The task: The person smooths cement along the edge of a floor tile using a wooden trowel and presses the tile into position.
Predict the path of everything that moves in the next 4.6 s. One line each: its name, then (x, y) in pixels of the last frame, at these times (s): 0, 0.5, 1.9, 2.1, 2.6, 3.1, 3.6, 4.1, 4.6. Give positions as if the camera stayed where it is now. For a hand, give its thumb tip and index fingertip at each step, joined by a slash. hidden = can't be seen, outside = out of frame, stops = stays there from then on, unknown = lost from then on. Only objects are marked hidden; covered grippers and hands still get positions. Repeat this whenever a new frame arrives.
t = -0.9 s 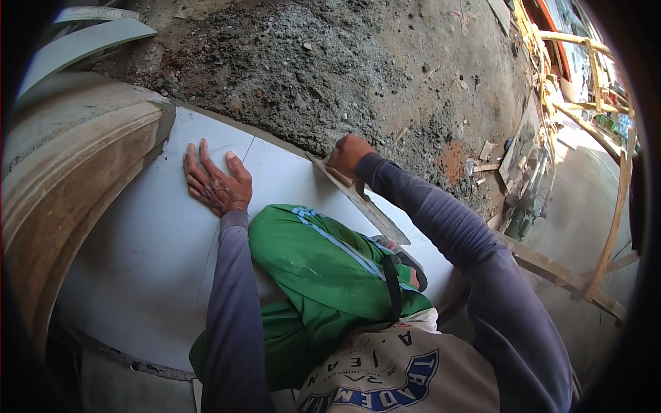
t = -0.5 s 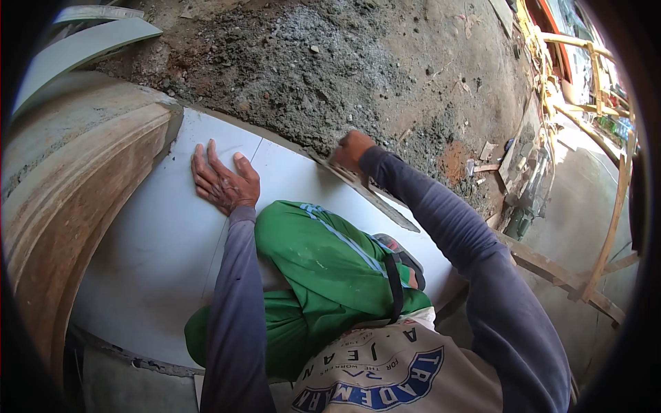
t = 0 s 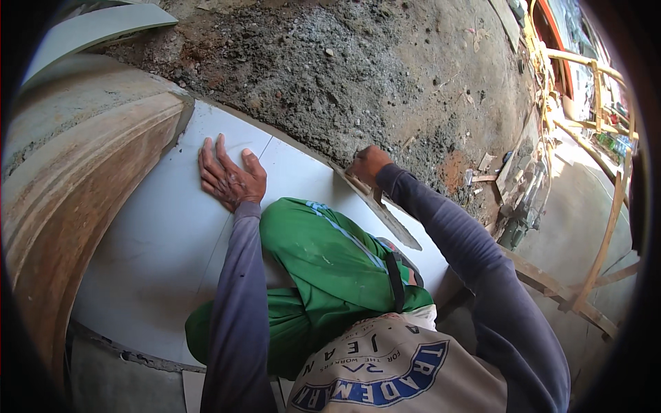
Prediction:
wooden trowel: (376, 206) (336, 190) (303, 169) (301, 166) (323, 173) (354, 191) (348, 188) (379, 143) (291, 155)
right hand: (345, 161)/(352, 163) (312, 144)/(321, 143) (265, 119)/(279, 114) (262, 116)/(276, 112) (282, 131)/(291, 126) (328, 156)/(337, 154) (331, 154)/(340, 154) (378, 99)/(373, 103) (253, 111)/(260, 105)

